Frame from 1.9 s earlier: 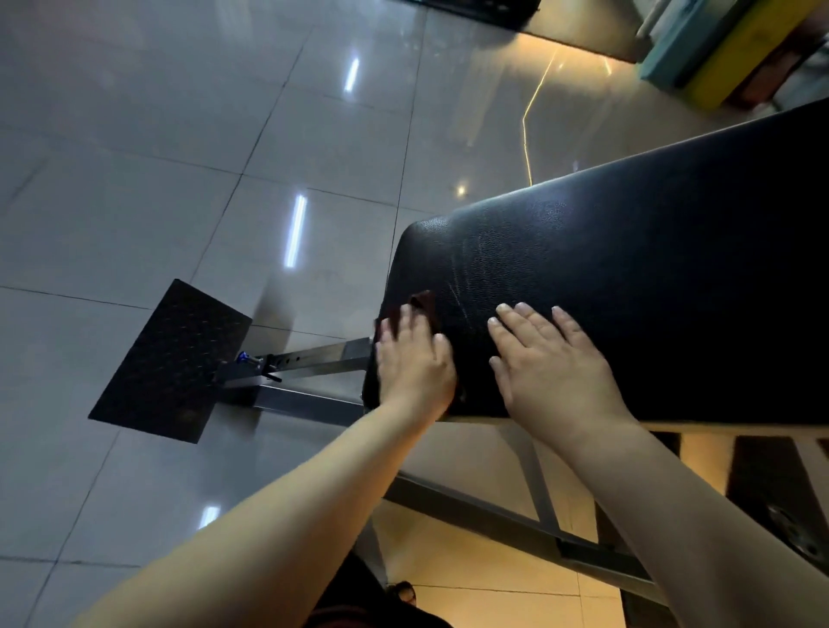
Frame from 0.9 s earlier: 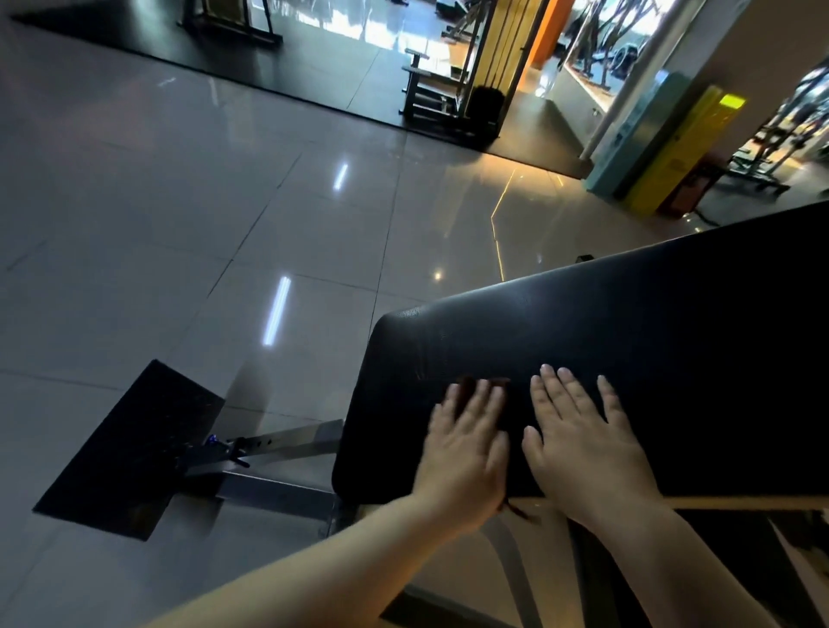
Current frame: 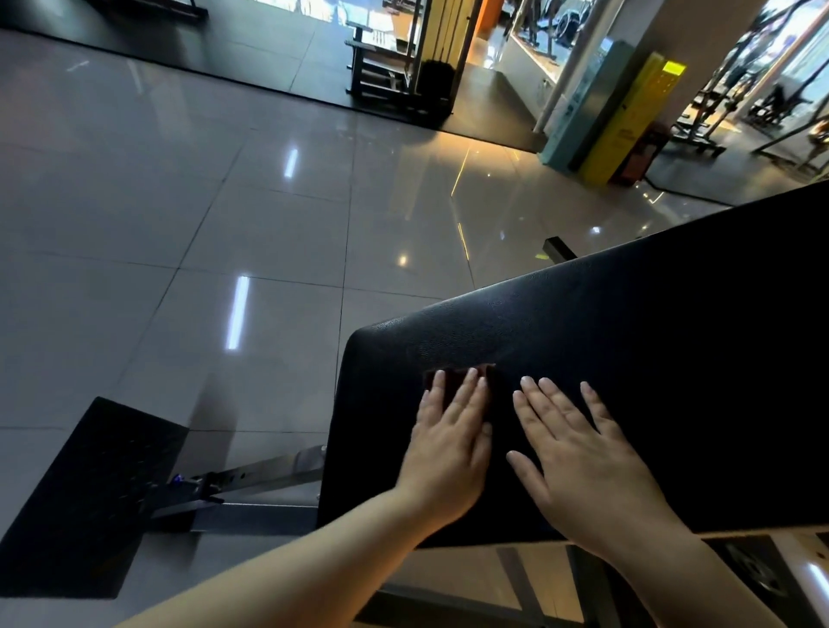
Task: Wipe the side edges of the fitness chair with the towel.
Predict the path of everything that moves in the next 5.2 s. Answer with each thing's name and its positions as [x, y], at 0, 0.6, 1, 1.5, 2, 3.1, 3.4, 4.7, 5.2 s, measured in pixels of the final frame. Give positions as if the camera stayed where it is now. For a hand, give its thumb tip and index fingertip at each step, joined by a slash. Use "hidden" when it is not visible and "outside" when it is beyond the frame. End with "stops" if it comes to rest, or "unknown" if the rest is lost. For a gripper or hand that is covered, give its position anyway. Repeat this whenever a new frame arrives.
dark red-brown towel: [459, 383] [414, 340] [491, 346] [485, 331] [519, 335] [665, 435] [569, 367] outside outside
left hand: [486, 421]/[482, 371] [419, 354]/[403, 330] [484, 373]/[479, 328] [492, 354]/[482, 317] [535, 359]/[517, 321] [692, 497]/[656, 413] [586, 388]/[555, 345] outside outside
right hand: [517, 451]/[530, 400] [541, 438]/[551, 390] [607, 434]/[630, 383] [650, 444]/[667, 391] [741, 454]/[754, 397] [796, 497]/[779, 437] [792, 499]/[769, 435] outside outside

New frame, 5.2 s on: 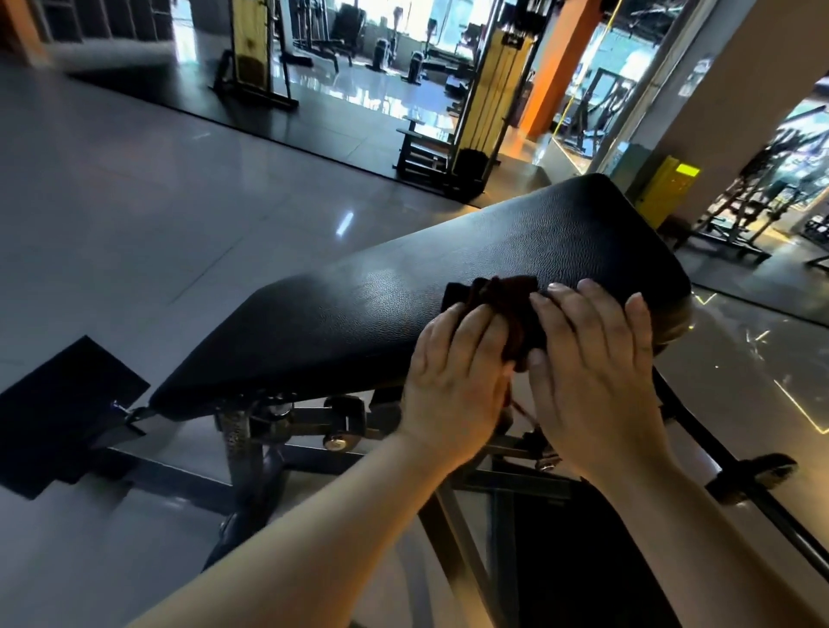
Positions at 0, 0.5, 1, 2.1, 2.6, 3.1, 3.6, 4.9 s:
dark red-brown towel: [496, 304] [494, 298] [469, 304] [289, 344] [253, 353] [247, 357] [242, 353] [267, 338]
left hand: [498, 354]/[489, 314] [521, 351]/[498, 311] [486, 353]/[473, 319] [290, 375]/[287, 342] [261, 377]/[259, 353] [246, 379]/[252, 360] [233, 374]/[246, 352] [241, 385]/[273, 345]
right hand: [544, 346]/[553, 291] [588, 351]/[578, 286] [501, 354]/[515, 305] [368, 364]/[375, 323] [366, 363]/[373, 322] [348, 372]/[356, 326] [348, 373]/[355, 327] [237, 426]/[268, 357]

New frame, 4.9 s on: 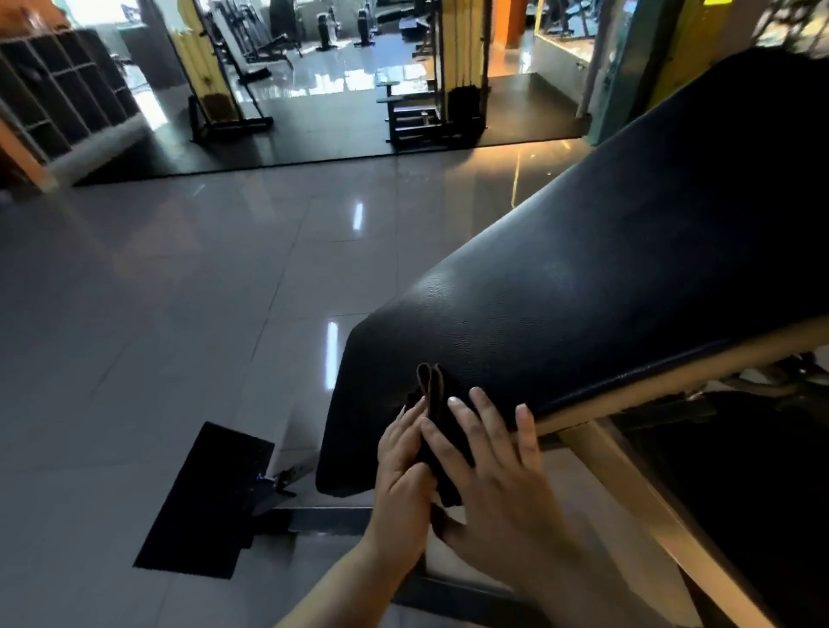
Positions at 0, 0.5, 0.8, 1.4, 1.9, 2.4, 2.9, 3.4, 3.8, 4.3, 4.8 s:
dark red-brown towel: [430, 404] [449, 418] [442, 438] [524, 429] [454, 431] [480, 454] [425, 453] [411, 463] [407, 483] [451, 470] [448, 473]
left hand: [429, 465]/[440, 409] [409, 452]/[436, 395] [406, 443]/[448, 403] [435, 435]/[467, 384] [428, 428]/[467, 396] [438, 432]/[468, 393] [412, 441]/[445, 404] [500, 441]/[541, 446] [489, 452]/[514, 451] [503, 448]/[523, 448] [505, 449]/[519, 452]
right hand: [439, 506]/[436, 421] [449, 452]/[473, 431] [395, 457]/[426, 447] [550, 450]/[567, 454] [429, 458]/[464, 438] [435, 450]/[479, 445] [401, 451]/[427, 447] [387, 466]/[423, 461] [390, 478]/[404, 469] [442, 468]/[450, 452] [453, 468]/[449, 450]

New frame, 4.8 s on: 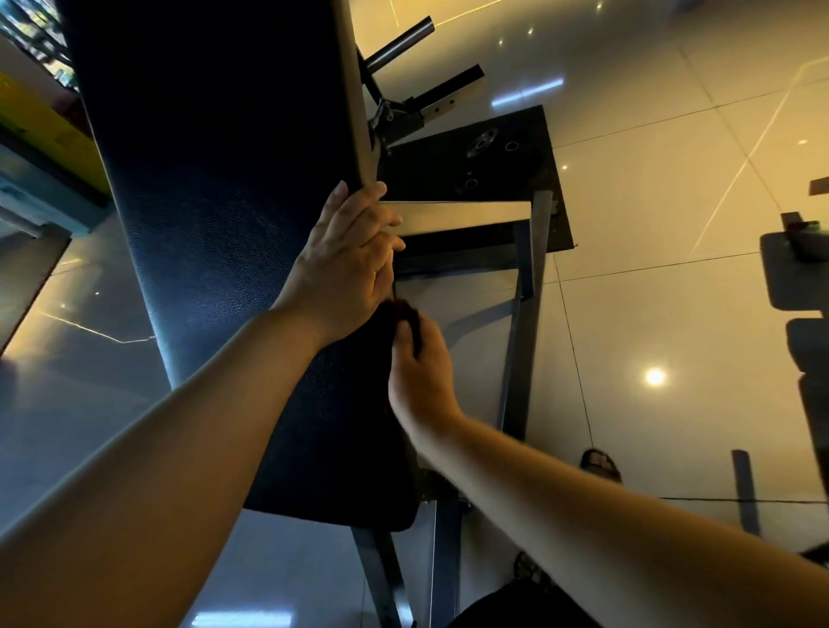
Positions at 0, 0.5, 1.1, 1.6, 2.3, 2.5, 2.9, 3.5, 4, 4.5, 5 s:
dark red-brown towel: [404, 320] [404, 286] [404, 339] [409, 377] [413, 415] [399, 333] [377, 218] [355, 232] [253, 193] [299, 242] [237, 203]
left hand: [388, 250]/[392, 247] [383, 247]/[392, 243] [393, 269]/[392, 271] [395, 299]/[397, 298] [394, 319]/[402, 282] [373, 325]/[366, 266] [353, 296]/[323, 255] [304, 319]/[273, 296] [284, 296]/[253, 281] [254, 252]/[220, 238] [252, 203]/[203, 189]
right hand: [400, 318]/[381, 308] [394, 293]/[379, 272] [397, 348]/[391, 333] [406, 382]/[394, 373] [404, 421]/[397, 397] [393, 347]/[388, 317] [378, 234]/[383, 182] [361, 308]/[305, 287] [283, 194]/[240, 192] [307, 219]/[246, 194] [282, 134]/[232, 128]

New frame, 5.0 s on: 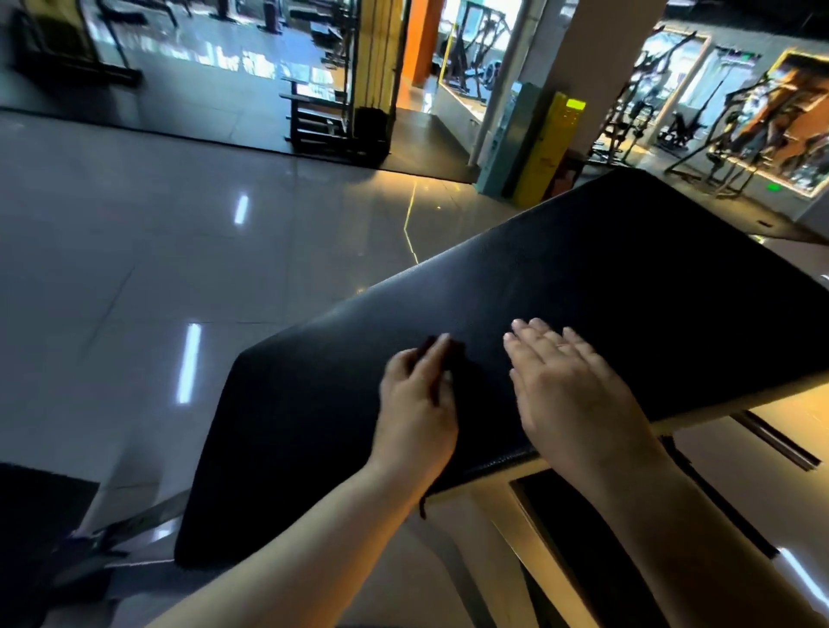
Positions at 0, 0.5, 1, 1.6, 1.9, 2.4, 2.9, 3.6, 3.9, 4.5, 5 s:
dark red-brown towel: [442, 359] [444, 393] [416, 389] [353, 413] [429, 416] [395, 455] [328, 492] [208, 569] [162, 576] [212, 566] [312, 520]
left hand: [445, 371]/[447, 330] [432, 412]/[425, 357] [425, 411]/[431, 370] [350, 423]/[358, 376] [435, 441]/[454, 394] [408, 486]/[399, 449] [340, 520]/[316, 493] [251, 557]/[206, 558] [181, 578]/[146, 577] [247, 564]/[191, 567] [349, 530]/[309, 518]
right hand: [520, 383]/[510, 339] [522, 376]/[499, 332] [496, 387]/[500, 348] [490, 393]/[493, 351] [485, 409]/[481, 365] [444, 459]/[444, 404] [421, 456]/[424, 402] [355, 492]/[361, 441] [343, 498]/[347, 447] [414, 486]/[397, 442] [516, 475]/[483, 434]

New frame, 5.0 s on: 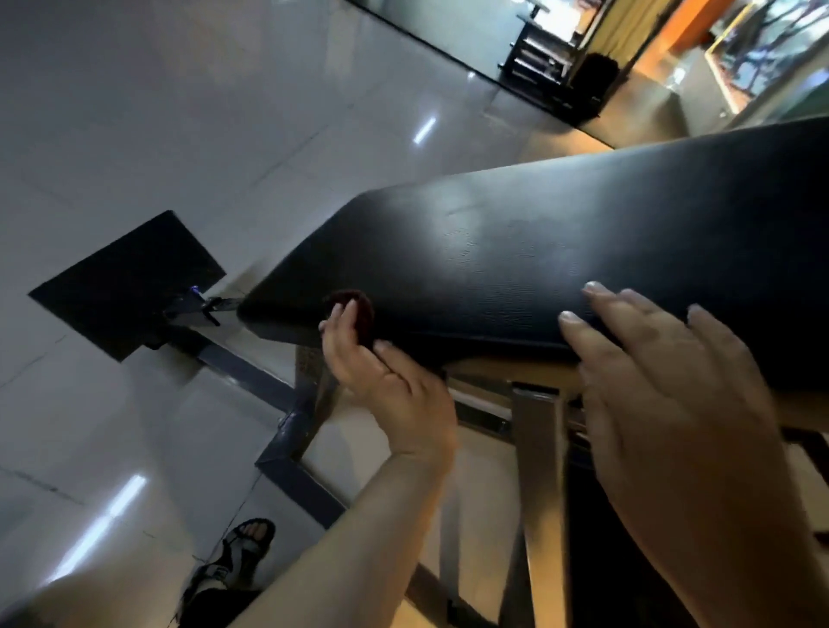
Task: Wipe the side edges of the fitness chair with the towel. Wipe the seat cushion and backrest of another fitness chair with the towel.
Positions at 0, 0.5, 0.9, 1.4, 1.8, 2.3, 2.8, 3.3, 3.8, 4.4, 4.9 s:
dark red-brown towel: [351, 315] [603, 329] [748, 308] outside outside hidden hidden hidden hidden hidden hidden
left hand: [378, 348]/[349, 309] [625, 404]/[624, 331] [701, 376]/[770, 290] outside outside unknown
right hand: [593, 377]/[576, 315] outside outside outside outside unknown

